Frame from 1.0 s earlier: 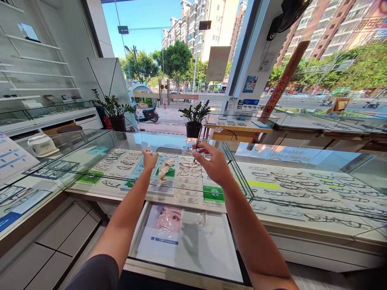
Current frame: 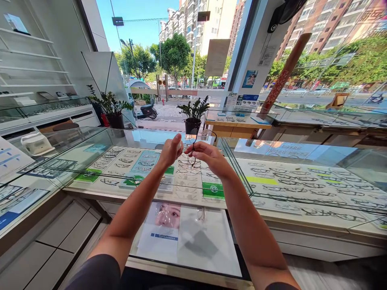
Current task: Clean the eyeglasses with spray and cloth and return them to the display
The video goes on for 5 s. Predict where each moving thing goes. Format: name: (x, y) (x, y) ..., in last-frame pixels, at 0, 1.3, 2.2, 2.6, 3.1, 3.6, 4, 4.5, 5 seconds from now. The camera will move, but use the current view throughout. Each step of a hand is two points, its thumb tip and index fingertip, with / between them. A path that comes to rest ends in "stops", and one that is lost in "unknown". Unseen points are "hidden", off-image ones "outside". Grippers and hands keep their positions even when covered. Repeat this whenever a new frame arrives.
black round-rimmed eyeglasses: (196, 148) (200, 142) stops
small spray bottle: (180, 146) (186, 148) (148, 148) (149, 150) stops
beige cleaning cloth: (163, 169) (163, 169) (163, 169) (163, 169) (163, 169) (161, 169) (170, 159) hidden (186, 167)
left hand: (182, 131)/(178, 153) (189, 140)/(180, 155) (152, 149)/(150, 150) (154, 151)/(148, 148) (172, 152)/(170, 151) (170, 151)/(169, 151) (181, 135)/(177, 142) (193, 140)/(193, 143) (192, 139)/(196, 142)
right hand: (191, 153)/(188, 152) (197, 146)/(192, 143) (198, 145)/(193, 142) (198, 144)/(194, 143) (199, 144)/(195, 142) (199, 144)/(195, 142) (200, 143)/(195, 140) stops

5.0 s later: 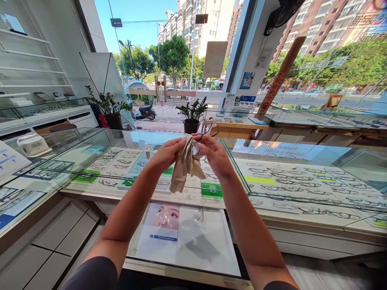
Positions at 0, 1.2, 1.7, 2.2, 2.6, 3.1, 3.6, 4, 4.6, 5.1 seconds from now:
black round-rimmed eyeglasses: (200, 142) (203, 138) (201, 138) (198, 140) (199, 141) (197, 141) (190, 146) (189, 146) (191, 150) (191, 152)
left hand: (191, 140)/(194, 142) (198, 148)/(200, 150) (200, 146)/(198, 151) (198, 141)/(196, 148) (203, 146)/(199, 145) (193, 138)/(190, 147) (177, 128)/(180, 136) (190, 138)/(188, 144) (197, 143)/(191, 144) (195, 144)/(189, 142)
right hand: (198, 145)/(194, 139) (201, 143)/(195, 139) (197, 144)/(190, 140) (197, 143)/(187, 138) (198, 142)/(194, 140) (203, 137)/(199, 139) (188, 148)/(185, 152) (188, 149)/(186, 152) (188, 154)/(187, 157) (189, 150)/(187, 154)

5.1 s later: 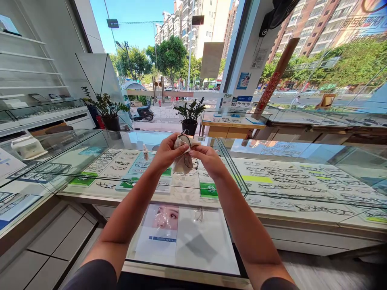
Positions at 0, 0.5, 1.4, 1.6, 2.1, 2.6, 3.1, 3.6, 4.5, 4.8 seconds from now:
black round-rimmed eyeglasses: (189, 152) (190, 153) (199, 146) (195, 145) (193, 145) (192, 139) (193, 132) (191, 131) (193, 130) (194, 129)
beige cleaning cloth: (183, 158) (181, 159) (158, 157) (161, 144) (168, 149) (158, 144) (159, 144) (159, 145) (161, 144) (163, 143)
left hand: (192, 145)/(186, 142) (191, 144)/(187, 139) (158, 122)/(157, 143) (184, 143)/(173, 130) (192, 154)/(189, 135) (184, 139)/(170, 127) stops
right hand: (186, 151)/(185, 154) (188, 150)/(185, 154) (202, 141)/(201, 148) (203, 142)/(200, 151) (200, 148)/(198, 159) (202, 145)/(213, 129) (206, 139)/(215, 128) (207, 137)/(212, 126) (207, 138)/(214, 125) (207, 138)/(216, 124)

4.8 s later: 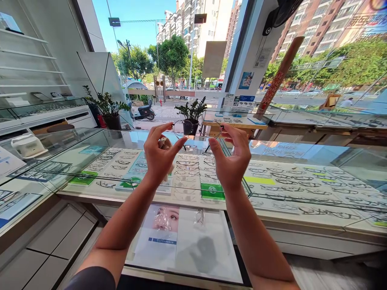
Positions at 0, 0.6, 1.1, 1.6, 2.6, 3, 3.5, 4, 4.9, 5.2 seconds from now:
left hand: (186, 137)/(174, 126) (186, 137)/(175, 127) (187, 138)/(173, 127) (189, 139)/(174, 128) (186, 137)/(174, 128) (186, 138)/(172, 126) (187, 137)/(174, 125) (181, 137)/(166, 124) (186, 140)/(168, 126) (187, 140)/(169, 125)
right hand: (210, 138)/(220, 124) (208, 140)/(219, 126) (208, 140)/(214, 129) (209, 140)/(214, 129) (208, 139)/(215, 128) (208, 140)/(214, 128) (206, 142)/(216, 126) (211, 139)/(211, 126) (218, 137)/(216, 132) (219, 135)/(215, 130)

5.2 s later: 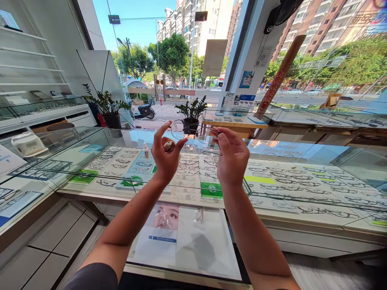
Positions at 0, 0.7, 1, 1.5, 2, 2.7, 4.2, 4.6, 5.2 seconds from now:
black round-rimmed eyeglasses: (192, 130) (194, 132) (196, 133) (193, 133) (179, 151) (185, 138) (184, 142) (187, 146) (187, 146)
beige cleaning cloth: (169, 147) (171, 150) (177, 158) (178, 166) (167, 166) (163, 166) (162, 169) (160, 170) (165, 200)
right hand: (219, 134)/(216, 129) (223, 132)/(217, 129) (220, 133)/(216, 130) (215, 135)/(210, 131) (193, 153)/(188, 149) (190, 141)/(191, 143) (184, 146)/(189, 148) (188, 150)/(186, 149) (187, 182)/(179, 169)

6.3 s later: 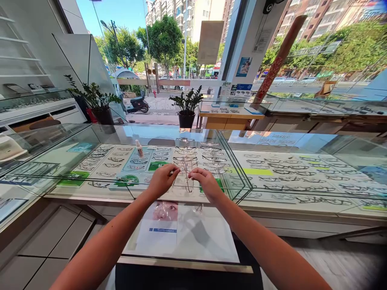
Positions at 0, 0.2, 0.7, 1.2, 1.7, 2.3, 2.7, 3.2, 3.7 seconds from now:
small spray bottle: (139, 148) (139, 148) (139, 148) (139, 148) (139, 148) (139, 148) (140, 148) (141, 149) (161, 169)
thin metal-rimmed eyeglasses: (185, 176) (189, 178) (188, 174) (185, 175) (188, 177) (193, 172) (196, 172) (193, 176) (192, 177)
left hand: (178, 169)/(177, 174) (168, 164)/(169, 166) (170, 164)/(168, 157) (179, 174)/(185, 168) (182, 176)/(183, 176) (160, 163)/(163, 152) (151, 149)/(146, 138) (146, 150)/(144, 149) (158, 153)/(162, 177)
right hand: (190, 174)/(190, 176) (190, 175)/(190, 179) (191, 171)/(193, 173) (193, 172)/(192, 173) (196, 170)/(196, 171) (202, 166)/(202, 167) (201, 167)/(200, 167) (197, 174)/(196, 173) (191, 176)/(193, 178)

